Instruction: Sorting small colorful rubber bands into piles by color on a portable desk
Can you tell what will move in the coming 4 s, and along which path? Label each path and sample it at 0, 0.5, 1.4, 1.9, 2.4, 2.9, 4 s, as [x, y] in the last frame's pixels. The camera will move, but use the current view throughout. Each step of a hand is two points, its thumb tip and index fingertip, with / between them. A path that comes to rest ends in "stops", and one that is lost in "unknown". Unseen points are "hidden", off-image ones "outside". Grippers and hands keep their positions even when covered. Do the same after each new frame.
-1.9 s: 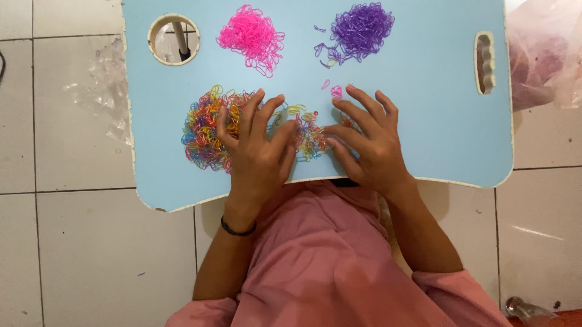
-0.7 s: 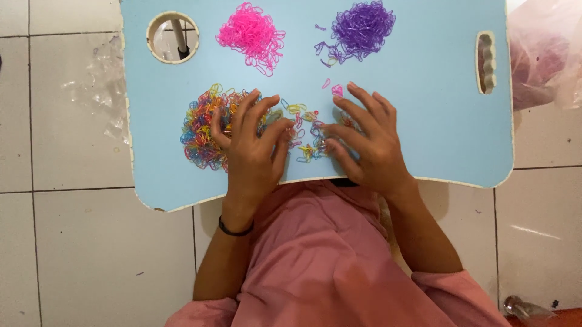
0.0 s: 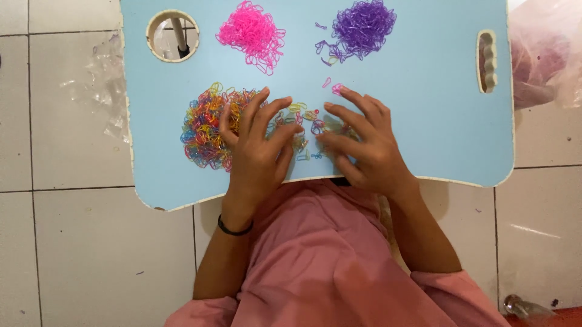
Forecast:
large pile of multicolored rubber bands: [217, 126] [217, 126] [223, 122] [234, 128] [252, 136] [236, 125] [245, 107]
small bunch of multicolored rubber bands: [309, 130] [321, 132] [279, 131] [271, 143] hidden hidden hidden
left hand: [294, 132]/[301, 132] [276, 126]/[293, 121] [214, 138]/[220, 125] [215, 144]/[214, 130] [232, 67]/[238, 55] [310, 160]/[316, 122] [258, 130]/[208, 79]
right hand: [333, 139]/[316, 141] [376, 126]/[363, 111] [280, 132]/[279, 100] [284, 79]/[263, 49] [358, 92]/[344, 75] [378, 92]/[361, 76] [363, 90]/[351, 76]

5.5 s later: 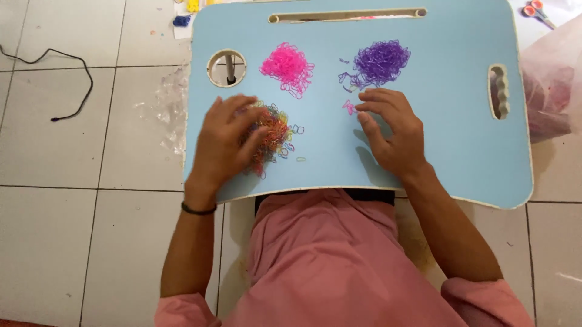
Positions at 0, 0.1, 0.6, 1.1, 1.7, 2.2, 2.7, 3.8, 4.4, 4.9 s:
pile of pink rubber bands: [288, 66] [288, 66] [288, 66] [288, 66] [288, 66] [272, 53] [279, 55] [274, 62] stops
few loose pink rubber bands: [349, 107] [349, 107] [349, 107] [299, 85] hidden hidden hidden hidden hidden hidden
left hand: [269, 130]/[266, 110] [259, 129]/[256, 103] [256, 96]/[256, 69] [169, 13]/[175, 12] [162, 17]/[168, 16] [168, 17]/[168, 10] [188, 15]/[197, 14] [251, 86]/[260, 45] [256, 68]/[255, 66] [280, 93]/[262, 29]
right hand: [362, 111]/[358, 109] [361, 111]/[355, 108] [364, 110]/[360, 101] [319, 113]/[300, 92] [314, 92]/[297, 98] [282, 81]/[263, 82] [300, 15]/[292, 18] [273, 46]/[271, 27] [281, 39]/[276, 24] [285, 101]/[301, 27]

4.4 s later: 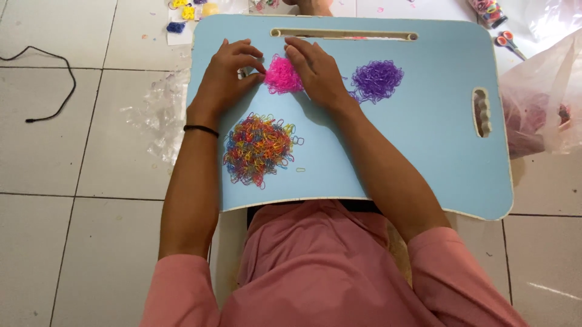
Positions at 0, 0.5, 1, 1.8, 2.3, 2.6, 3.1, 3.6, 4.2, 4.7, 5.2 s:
left hand: [264, 79]/[264, 76] [285, 104]/[269, 43] [294, 96]/[280, 41] [296, 98]/[289, 46] [293, 96]/[290, 46] [293, 95]/[288, 48] [290, 83]/[288, 47] [288, 78]/[287, 45] [277, 60]/[286, 55] [255, 44]/[251, 42] [276, 44]/[270, 20]
right hand: [293, 53]/[287, 40] [288, 112]/[304, 45] [281, 107]/[299, 43] [279, 105]/[290, 47] [279, 106]/[289, 46] [280, 104]/[290, 47] [283, 90]/[288, 48] [283, 93]/[293, 42] [297, 67]/[293, 52] [332, 26]/[331, 36] [413, 75]/[432, 28]

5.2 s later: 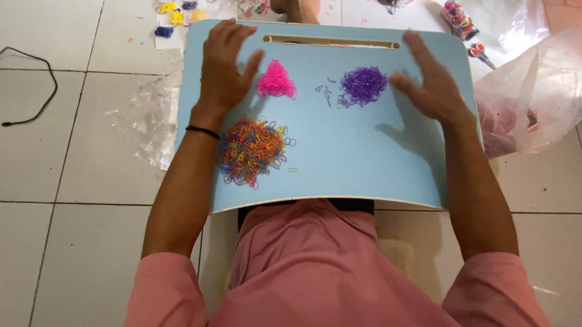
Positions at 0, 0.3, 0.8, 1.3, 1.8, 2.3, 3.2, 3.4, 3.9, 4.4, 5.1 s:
left hand: [262, 52]/[255, 30] [338, 120]/[308, 72] [330, 108]/[312, 65] [284, 141]/[291, 85] [291, 152]/[292, 140] [331, 133]/[307, 82] [359, 120]/[341, 61] [360, 121]/[347, 58] [361, 123]/[353, 55] [361, 121]/[352, 56] [360, 119]/[347, 52]
right hand: [392, 79]/[408, 36] [364, 108]/[389, 57] [360, 113]/[384, 63] [360, 111]/[385, 61] [362, 108]/[386, 62] [361, 111]/[383, 61] [357, 112]/[370, 63] [359, 111]/[369, 64] [358, 112]/[364, 63] [364, 114]/[361, 56] [360, 111]/[362, 54]

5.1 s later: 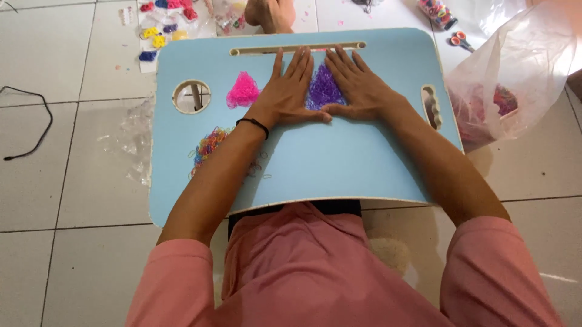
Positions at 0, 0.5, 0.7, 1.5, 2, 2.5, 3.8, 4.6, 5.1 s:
right hand: [326, 114]/[326, 58] [322, 112]/[322, 57] [323, 114]/[322, 59] [319, 110]/[318, 57] [316, 109]/[318, 56] [325, 104]/[318, 58] [331, 128]/[329, 58] [325, 126]/[321, 59] [322, 127]/[321, 59]

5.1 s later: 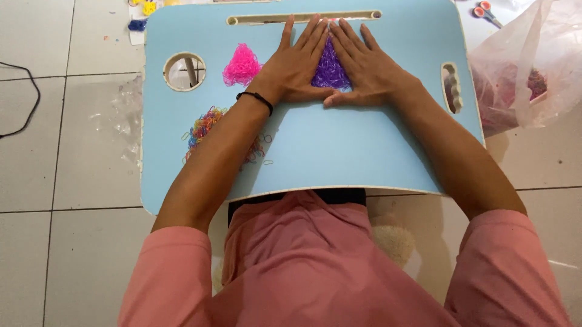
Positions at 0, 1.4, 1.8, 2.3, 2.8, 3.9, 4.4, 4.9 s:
left hand: [339, 93]/[328, 29] [329, 67]/[322, 26] [265, 38]/[253, 40] [205, 39]/[211, 35] [247, 92]/[231, 41] [259, 115]/[243, 41] [259, 112]/[246, 36] [261, 111]/[254, 40]
right hand: [328, 109]/[328, 33] [347, 67]/[337, 39] [347, 53]/[353, 51] [326, 38]/[324, 45] [302, 79]/[306, 33] [253, 102]/[265, 37] [248, 97]/[256, 38] [246, 94]/[253, 37]

